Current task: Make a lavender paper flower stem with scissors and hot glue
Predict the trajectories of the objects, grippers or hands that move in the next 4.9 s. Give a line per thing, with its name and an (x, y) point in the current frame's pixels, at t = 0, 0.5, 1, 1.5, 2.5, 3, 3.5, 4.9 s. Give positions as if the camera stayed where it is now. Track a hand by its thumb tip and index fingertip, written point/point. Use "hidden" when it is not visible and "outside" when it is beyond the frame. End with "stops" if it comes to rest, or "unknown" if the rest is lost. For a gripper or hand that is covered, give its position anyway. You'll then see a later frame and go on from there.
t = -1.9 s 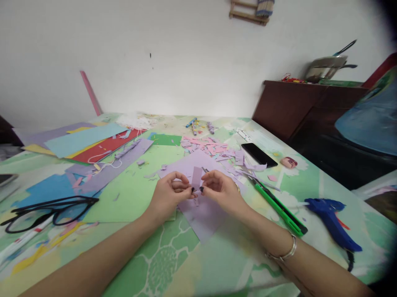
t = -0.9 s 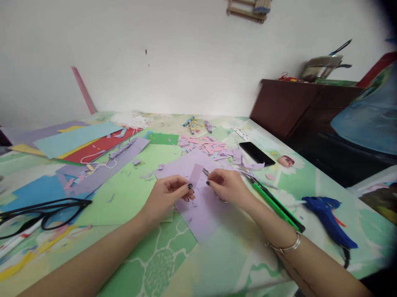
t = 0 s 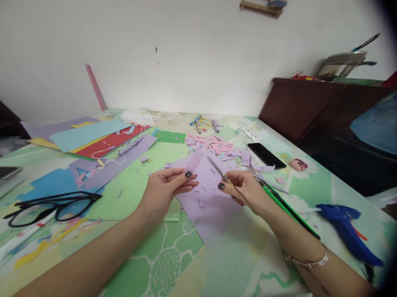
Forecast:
small lavender paper strip: (194, 163) (193, 166) (195, 177) (195, 179) (195, 180) (191, 182) (194, 178) (191, 178)
gold-handled scissors: (226, 180) (218, 190) (217, 198) (215, 199) (215, 200) (220, 191) (216, 196) (215, 195)
left hand: (190, 173)/(190, 172) (190, 173)/(190, 178) (197, 180)/(198, 186) (198, 182)/(199, 187) (198, 182)/(199, 187) (194, 182)/(187, 191) (196, 180)/(189, 175) (194, 182)/(195, 183)
right hand: (217, 186)/(224, 189) (208, 199)/(223, 203) (204, 207)/(222, 210) (202, 207)/(219, 211) (202, 207)/(222, 209) (205, 194)/(223, 202) (207, 198)/(221, 205) (208, 199)/(219, 205)

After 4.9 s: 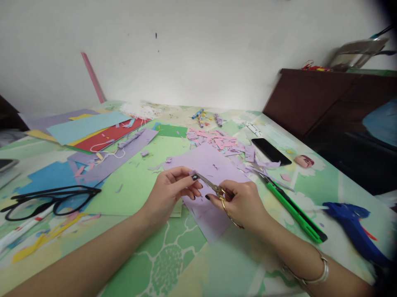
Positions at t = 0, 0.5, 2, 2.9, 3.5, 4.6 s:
small lavender paper strip: (195, 173) (196, 174) (197, 177) (196, 181) (192, 173) (198, 175)
gold-handled scissors: (220, 192) (219, 192) (220, 193) (221, 193) (226, 187) (220, 191)
left hand: (198, 178)/(199, 179) (200, 178)/(201, 180) (198, 182)/(199, 185) (197, 185)/(197, 188) (192, 174)/(199, 173) (201, 178)/(198, 173)
right hand: (211, 195)/(223, 202) (211, 195)/(224, 203) (213, 197)/(224, 203) (216, 197)/(225, 202) (216, 190)/(231, 198) (212, 194)/(224, 199)

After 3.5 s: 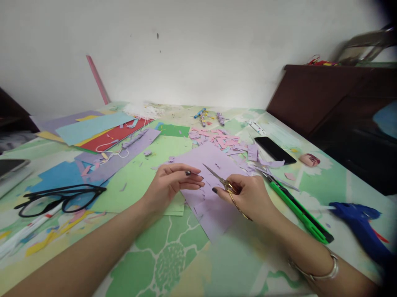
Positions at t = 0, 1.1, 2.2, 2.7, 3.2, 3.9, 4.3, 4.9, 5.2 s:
small lavender paper strip: (193, 172) (199, 174) (199, 177) (200, 179) (195, 170) (198, 170) (197, 170) (198, 171) (197, 173)
left hand: (194, 173)/(200, 172) (202, 177)/(200, 172) (200, 179)/(199, 175) (201, 179)/(199, 175) (197, 173)/(196, 172) stops
right hand: (217, 189)/(233, 197) (213, 193)/(225, 198) (217, 194)/(228, 198) (219, 192)/(232, 199) (217, 191)/(233, 197) (212, 192)/(228, 200) stops

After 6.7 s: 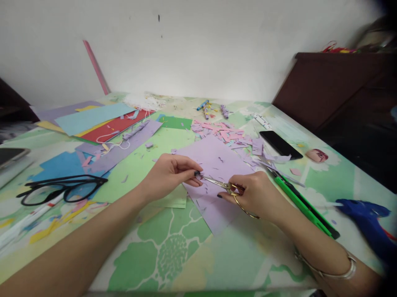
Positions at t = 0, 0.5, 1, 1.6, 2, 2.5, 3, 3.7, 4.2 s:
small lavender paper strip: (201, 176) (201, 177) (202, 168) (203, 166) (203, 165) (203, 167) (206, 169) stops
left hand: (198, 173)/(203, 172) (199, 175)/(204, 175) (203, 167)/(201, 166) (203, 166)/(200, 165) (203, 165)/(202, 163) (204, 169)/(205, 172) (207, 173)/(206, 178) stops
right hand: (224, 194)/(233, 194) (223, 193)/(232, 193) (220, 190)/(234, 195) (217, 190)/(232, 197) (218, 188)/(232, 197) (217, 189)/(234, 198) (214, 192)/(234, 199) stops

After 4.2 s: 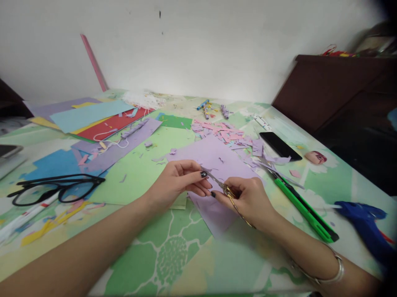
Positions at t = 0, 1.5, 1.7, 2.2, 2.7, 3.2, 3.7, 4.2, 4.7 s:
right hand: (215, 193)/(234, 202) (217, 192)/(233, 199) (216, 193)/(232, 197) (218, 191)/(232, 198) (219, 190)/(233, 198) (220, 190)/(234, 197) (218, 190)/(235, 195) (214, 189)/(227, 194) (215, 187)/(224, 193)

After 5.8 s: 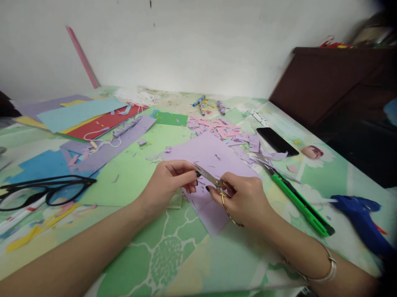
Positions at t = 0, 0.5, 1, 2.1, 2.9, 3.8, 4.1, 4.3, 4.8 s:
small lavender paper strip: (199, 172) (198, 174) (199, 175) (200, 175) (208, 184) (208, 182) (209, 189) (209, 187) (206, 186)
gold-handled scissors: (220, 185) (220, 186) (227, 179) (223, 166) (226, 165) stops
left hand: (200, 175)/(205, 173) (197, 178)/(201, 178) (198, 176)/(201, 176) (206, 174)/(201, 180) (213, 182)/(209, 193) (212, 185)/(209, 188) (217, 195)/(212, 186) (217, 190)/(213, 187) (210, 190)/(212, 187)
right hand: (213, 187)/(224, 193) (214, 188)/(225, 194) (217, 182)/(231, 190) (228, 173)/(224, 173) (209, 182)/(216, 191) (213, 185)/(213, 189) (215, 184)/(215, 186) stops

